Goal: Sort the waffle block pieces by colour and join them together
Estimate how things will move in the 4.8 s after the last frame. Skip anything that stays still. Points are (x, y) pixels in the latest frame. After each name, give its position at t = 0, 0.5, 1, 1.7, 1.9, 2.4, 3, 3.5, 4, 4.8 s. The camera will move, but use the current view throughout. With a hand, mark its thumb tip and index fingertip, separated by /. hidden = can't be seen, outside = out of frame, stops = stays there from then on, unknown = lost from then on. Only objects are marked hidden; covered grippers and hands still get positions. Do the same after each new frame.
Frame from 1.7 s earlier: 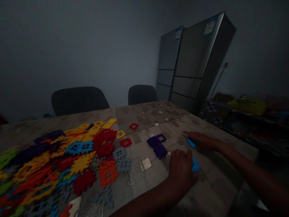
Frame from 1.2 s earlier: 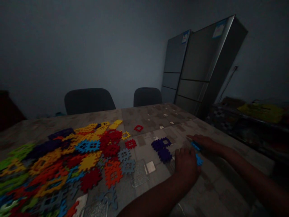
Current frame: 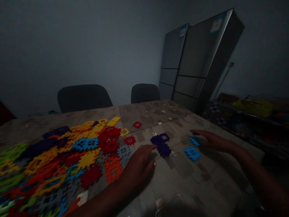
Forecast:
light blue waffle block stack: (192, 154) (196, 155) (195, 151) (191, 153) (191, 153) (191, 153) (191, 153) (191, 153) (191, 153) (193, 139)
light blue waffle block: (195, 142) (194, 142) (196, 145) (193, 148) (193, 148) (193, 148) (193, 148) (193, 148) (193, 148) (194, 137)
joined purple waffle blocks: (161, 144) (161, 144) (161, 144) (162, 144) (163, 145) (164, 148) (169, 160) (170, 163) (174, 167) (169, 162)
left hand: (150, 160)/(156, 148) (201, 175)/(193, 147) (198, 161)/(190, 142) (164, 155)/(159, 131) (163, 144)/(161, 129) (164, 149)/(163, 134) (168, 161)/(165, 143) (168, 163)/(167, 145) (180, 157)/(177, 141) (192, 144)/(188, 136)
right hand: (200, 144)/(190, 131) (201, 148)/(186, 133) (203, 152)/(187, 135) (173, 144)/(159, 130) (169, 143)/(155, 131) (170, 147)/(156, 132) (177, 156)/(160, 139) (177, 160)/(159, 141) (202, 145)/(187, 129) (197, 145)/(182, 129)

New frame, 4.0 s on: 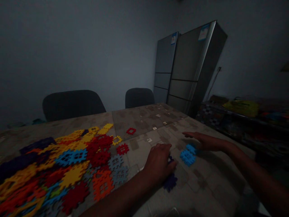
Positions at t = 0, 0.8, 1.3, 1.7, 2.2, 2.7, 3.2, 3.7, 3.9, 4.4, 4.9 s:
light blue waffle block stack: (187, 157) (188, 144) (183, 145) (183, 145) (183, 145) (183, 145) (183, 145) (183, 145) (183, 145) (179, 146) (176, 145)
light blue waffle block: (191, 149) (189, 141) (189, 143) (189, 143) (189, 143) (189, 143) (189, 143) (189, 143) (189, 143) (184, 142) (184, 142)
joined purple waffle blocks: (170, 175) (164, 171) (164, 171) (164, 171) (164, 171) (168, 170) (165, 166) (164, 164) (162, 164) stops
left hand: (176, 164)/(172, 146) (188, 149)/(183, 140) (169, 144)/(169, 131) (143, 175)/(149, 159) outside/(155, 181) (174, 198)/(164, 158) (168, 186)/(161, 156) (168, 187)/(161, 155) (166, 183)/(158, 155) (140, 176)/(140, 156) (141, 179)/(141, 158)
right hand: (197, 149)/(182, 133) (193, 149)/(177, 133) (189, 141)/(179, 129) (169, 146)/(159, 141) (177, 163)/(163, 147) (173, 166)/(161, 151) (170, 162)/(158, 150) (171, 157)/(163, 142) (184, 150)/(177, 135) (182, 152)/(177, 138) (178, 147)/(174, 137)

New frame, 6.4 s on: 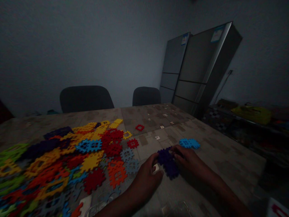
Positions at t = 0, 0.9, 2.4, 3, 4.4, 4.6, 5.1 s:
left hand: (163, 174)/(163, 154) (160, 177)/(157, 158) (159, 178)/(160, 162) (159, 177)/(160, 163) unknown
right hand: (174, 154)/(170, 154) (191, 138)/(192, 137) (186, 150)/(179, 135) unknown

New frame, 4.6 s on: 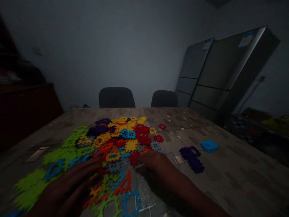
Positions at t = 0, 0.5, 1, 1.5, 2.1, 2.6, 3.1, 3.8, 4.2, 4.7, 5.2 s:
light blue square frame piece: (131, 204) (131, 204) (131, 204) (131, 204) (135, 207) (144, 201) (155, 173) (157, 169) (157, 170) (147, 203) (146, 201)
light blue arch frame piece: (55, 170) (55, 170) (55, 170) (55, 170) outside (109, 215) (130, 213) (150, 211) (154, 213) (148, 207) hidden
right hand: (145, 170)/(134, 168) (148, 170)/(143, 174) (140, 194)/(133, 192) (142, 215)/(127, 196) outside/(126, 199) (150, 212)/(142, 198) (158, 181)/(151, 170) (160, 176)/(155, 168) (160, 177)/(155, 169) outside/(142, 199) (157, 212)/(139, 197)

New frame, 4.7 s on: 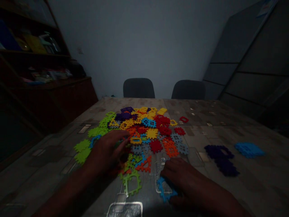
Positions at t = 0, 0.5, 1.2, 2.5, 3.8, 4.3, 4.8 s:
light blue square frame piece: (167, 187) (166, 186) (167, 185) (155, 172) (167, 182) stops
light blue arch frame piece: (168, 191) hidden hidden hidden (167, 185) stops
light blue cut-out waffle piece: (111, 143) (111, 143) (117, 138) hidden (167, 181) (167, 181) (167, 183)
light blue open frame piece: hidden hidden hidden hidden (141, 158) (141, 149) (154, 168)
lime green arch frame piece: (132, 183) (132, 183) (132, 183) (132, 183) (132, 183) (132, 183) (132, 168)
left hand: (127, 140)/(130, 136) (111, 143)/(117, 134) (117, 134)/(118, 138) unknown
right hand: (173, 204)/(162, 182) (176, 198)/(159, 180) (175, 200)/(158, 173) (156, 175)/(147, 156) (181, 189)/(161, 173) (175, 194)/(165, 178) (180, 172)/(170, 159)

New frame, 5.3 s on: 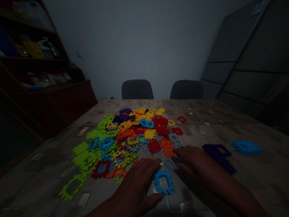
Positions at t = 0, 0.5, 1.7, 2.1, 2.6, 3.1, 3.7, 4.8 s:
light blue square frame piece: (164, 183) (164, 183) (163, 185) (165, 182) (165, 183) (147, 198) (167, 182) (166, 181)
light blue open frame piece: (163, 181) (165, 183) (164, 183) (165, 180) (166, 181) (149, 195) (167, 180) (166, 180)
light blue toothed frame piece: (107, 143) (107, 143) hidden (106, 144) (103, 143) (128, 159) (168, 185) (166, 182)
lime green arch frame piece: (130, 158) (131, 189) (131, 189) (131, 189) (131, 189) (131, 189) (131, 189) hidden
left hand: (160, 199)/(161, 162) (154, 193)/(163, 167) (114, 145)/(119, 138) (106, 146)/(108, 136) (105, 141)/(108, 134) (158, 196)/(160, 181) (137, 153)/(138, 150) (158, 207)/(157, 161)
right hand: (181, 165)/(173, 161) (180, 178)/(170, 167) (174, 196)/(157, 174) (173, 189)/(158, 173) (173, 193)/(158, 169) (155, 191)/(145, 181) (173, 174)/(174, 177) (178, 197)/(160, 168)

